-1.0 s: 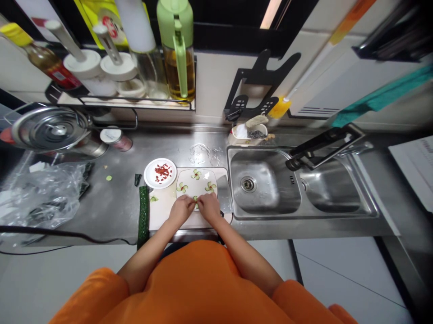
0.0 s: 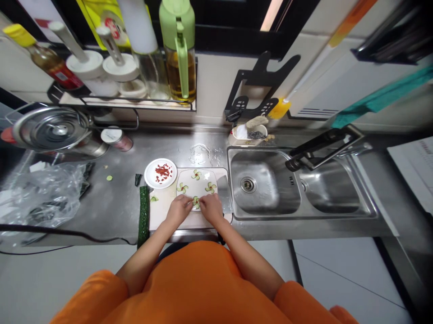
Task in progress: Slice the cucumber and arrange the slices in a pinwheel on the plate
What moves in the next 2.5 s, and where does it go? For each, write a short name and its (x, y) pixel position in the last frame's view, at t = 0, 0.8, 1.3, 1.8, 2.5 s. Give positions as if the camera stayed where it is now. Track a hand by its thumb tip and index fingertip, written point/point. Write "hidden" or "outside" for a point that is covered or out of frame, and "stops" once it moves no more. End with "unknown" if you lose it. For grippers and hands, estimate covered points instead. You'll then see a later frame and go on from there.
left hand: (191, 202)/(193, 200) (180, 202)/(178, 197) stops
right hand: (201, 201)/(200, 202) (219, 203)/(217, 194) (219, 202)/(216, 195) (219, 200)/(215, 193) (208, 196)/(211, 189)

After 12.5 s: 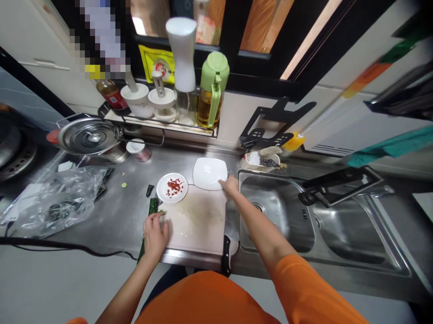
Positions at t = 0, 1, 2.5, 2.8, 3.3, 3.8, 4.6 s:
long dark green cucumber: (149, 227) (182, 234) (174, 232) (175, 230) stops
black-handled kitchen knife: (227, 237) (231, 233) (213, 229) (213, 226) (214, 231) (213, 237) (213, 236)
left hand: (166, 221)/(163, 213) (193, 232)/(198, 221) (199, 226)/(204, 219) (202, 223)/(205, 216) stops
right hand: (219, 181)/(227, 177) (233, 246)/(231, 235) (218, 242)/(213, 233) (218, 239)/(212, 231) (222, 248)/(214, 239) (222, 254)/(214, 242) (222, 253)/(214, 247)

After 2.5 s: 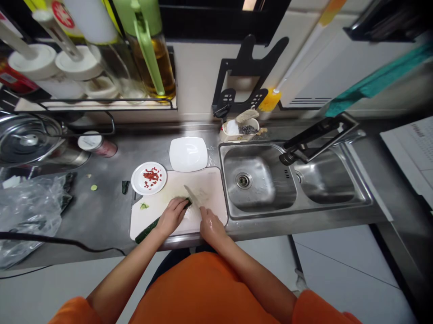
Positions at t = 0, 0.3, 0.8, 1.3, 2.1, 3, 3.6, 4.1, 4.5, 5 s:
right hand: (207, 220)/(201, 212) (207, 216)/(200, 211) (211, 224)/(203, 217) (212, 230)/(203, 220) (211, 229)/(203, 225) (206, 220)/(200, 216) (203, 214)/(197, 211) (211, 228)/(203, 224) stops

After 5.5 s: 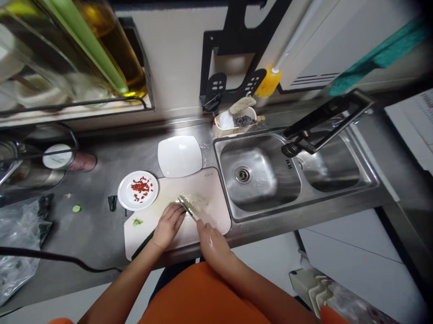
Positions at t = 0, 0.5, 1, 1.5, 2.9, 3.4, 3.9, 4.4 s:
black-handled kitchen knife: (198, 221) (193, 214) (202, 227) (202, 228) (199, 214) (202, 227) (201, 227) (198, 223)
right hand: (207, 232)/(200, 225) (202, 222)/(195, 220) (214, 240)/(204, 233) (215, 241)/(204, 234) (208, 229)/(200, 219) (212, 239)/(203, 234) (211, 240)/(203, 237) (208, 233)/(200, 230)

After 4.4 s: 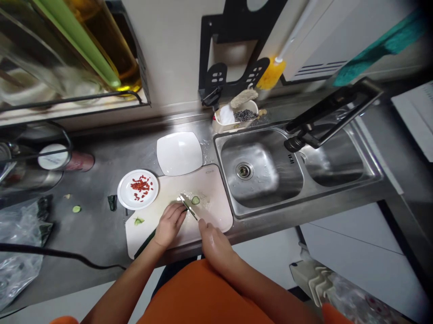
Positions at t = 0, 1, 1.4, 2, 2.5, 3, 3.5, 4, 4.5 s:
black-handled kitchen knife: (200, 221) (203, 224) (203, 227) (199, 220) (193, 211) (200, 220) (202, 225) (200, 224) (194, 212)
right hand: (210, 231)/(202, 228) (214, 237)/(205, 231) (214, 238)/(205, 234) (209, 231)/(202, 228) (200, 219)/(193, 215) (211, 232)/(203, 222) (212, 240)/(204, 231) (211, 241)/(202, 231) (202, 222)/(195, 220)

